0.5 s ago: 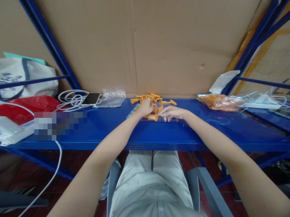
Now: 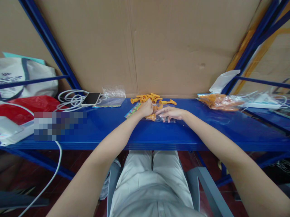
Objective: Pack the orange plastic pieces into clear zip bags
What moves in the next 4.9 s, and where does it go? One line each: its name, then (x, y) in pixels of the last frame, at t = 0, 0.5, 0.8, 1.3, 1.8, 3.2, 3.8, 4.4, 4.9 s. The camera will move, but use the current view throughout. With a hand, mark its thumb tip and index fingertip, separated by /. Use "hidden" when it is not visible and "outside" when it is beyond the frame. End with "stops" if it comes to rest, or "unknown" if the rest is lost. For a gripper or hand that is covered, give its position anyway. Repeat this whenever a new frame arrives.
orange plastic piece: (168, 102) (168, 102) (168, 102) (167, 103) (167, 103) (172, 110) (163, 109) (153, 108) hidden
left hand: (151, 105)/(153, 105) (153, 106)/(154, 109) (153, 106)/(155, 108) (153, 106)/(155, 109) (154, 106)/(155, 110) (150, 101)/(152, 103) (144, 98)/(142, 100) (144, 96)/(142, 101) (151, 105)/(153, 105)
right hand: (158, 117)/(153, 115) (160, 118)/(155, 117) (160, 119)/(154, 117) (172, 104)/(167, 106) (173, 105)/(169, 103) (177, 110)/(178, 112) (167, 111)/(167, 112) (161, 112)/(159, 110) (166, 105)/(163, 104)

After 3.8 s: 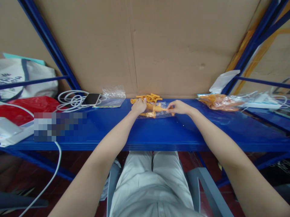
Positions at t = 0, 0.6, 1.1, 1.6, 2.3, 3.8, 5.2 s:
orange plastic piece: (163, 110) (153, 108) hidden hidden hidden hidden hidden
orange plastic piece: hidden hidden hidden hidden (154, 99) (186, 105) (158, 108)
left hand: (144, 98)/(142, 101) (144, 97)/(142, 101) (151, 105)/(153, 105) (152, 107)/(154, 106) (153, 107)/(154, 106) (148, 101)/(151, 102) (153, 99)/(146, 101)
right hand: (167, 111)/(167, 112) (161, 112)/(159, 110) (166, 105)/(163, 104) (163, 102)/(159, 98) (158, 106)/(152, 102) (188, 107)/(186, 106) (162, 109)/(161, 109)

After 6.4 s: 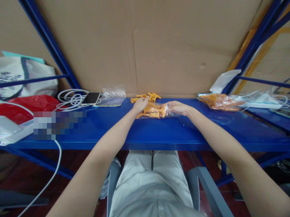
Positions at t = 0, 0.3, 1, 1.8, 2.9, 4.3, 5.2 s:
clear zip bag with colorful header: (154, 110) (154, 110) (154, 110) (157, 111) (160, 115) (160, 115) (157, 118)
left hand: (147, 96)/(148, 102) (145, 96)/(146, 102) (148, 102)/(148, 103) (150, 98)/(150, 103) (147, 103)/(146, 103) (155, 103)/(153, 108) (157, 99)/(156, 107)
right hand: (164, 113)/(160, 108) (162, 109)/(160, 107) (162, 108)/(162, 110) (172, 106)/(171, 107) (168, 105)/(171, 104) (171, 104)/(171, 109) (161, 107)/(165, 110)

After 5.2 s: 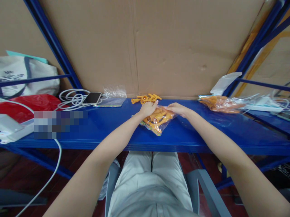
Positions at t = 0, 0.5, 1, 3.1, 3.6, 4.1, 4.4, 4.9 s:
clear zip bag with colorful header: (157, 119) (157, 119) (159, 115) hidden (227, 100) stops
left hand: (158, 100)/(156, 109) (159, 99)/(160, 107) (159, 99)/(161, 104) (156, 98)/(158, 104) (158, 99)/(159, 105) (158, 102)/(158, 106) (157, 108)/(159, 108) (131, 102)/(125, 98)
right hand: (161, 108)/(165, 111) (161, 108)/(159, 108) (163, 105)/(162, 104) unknown

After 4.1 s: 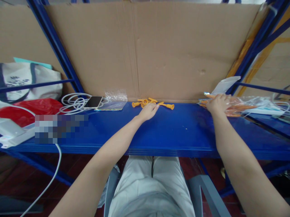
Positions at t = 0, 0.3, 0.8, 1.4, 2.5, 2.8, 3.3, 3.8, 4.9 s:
clear zip bag with colorful header: (114, 101) (114, 101) (114, 101) (120, 102) (141, 93) (156, 105) (163, 106) (159, 107) (158, 108)
orange plastic piece: (167, 105) (167, 105) (166, 105) (170, 108) (173, 107) (175, 108) (183, 97) (185, 93) (180, 111)
left hand: (159, 105)/(159, 109) (157, 111)/(160, 112) (132, 106)/(126, 102) (132, 109)/(130, 107) (142, 104)/(144, 102) (147, 115)/(148, 117) (150, 114)/(146, 118) (148, 111)/(143, 112) (146, 111)/(142, 110)
right hand: (209, 99)/(218, 94) (186, 104)/(186, 97) (171, 111)/(168, 106) (172, 110)/(173, 108) (175, 109)/(178, 108) (177, 111)/(179, 111) (185, 101)/(186, 98) (187, 93)/(189, 93) (182, 107)/(182, 107)

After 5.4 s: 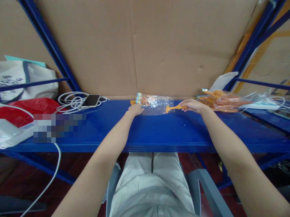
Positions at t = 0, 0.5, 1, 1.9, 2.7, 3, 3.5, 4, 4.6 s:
clear zip bag with colorful header: (155, 104) (149, 107) (138, 113) (145, 111) (153, 110) (155, 110) (162, 107) (169, 106) (175, 111)
orange plastic piece: (176, 108) (173, 110) (168, 112) (169, 109) (168, 109) (166, 110) (164, 109) (165, 107) (163, 110)
left hand: (144, 109)/(140, 108) (152, 108)/(148, 112) (162, 115)/(154, 119) (164, 114)/(155, 118) unknown
right hand: (179, 106)/(178, 106) (177, 109)/(175, 107) (171, 111)/(169, 110) (171, 109)/(169, 108) (169, 111)/(168, 110) (169, 111)/(167, 109) (168, 109)/(166, 107) (168, 107)/(166, 106) (165, 111)/(164, 109)

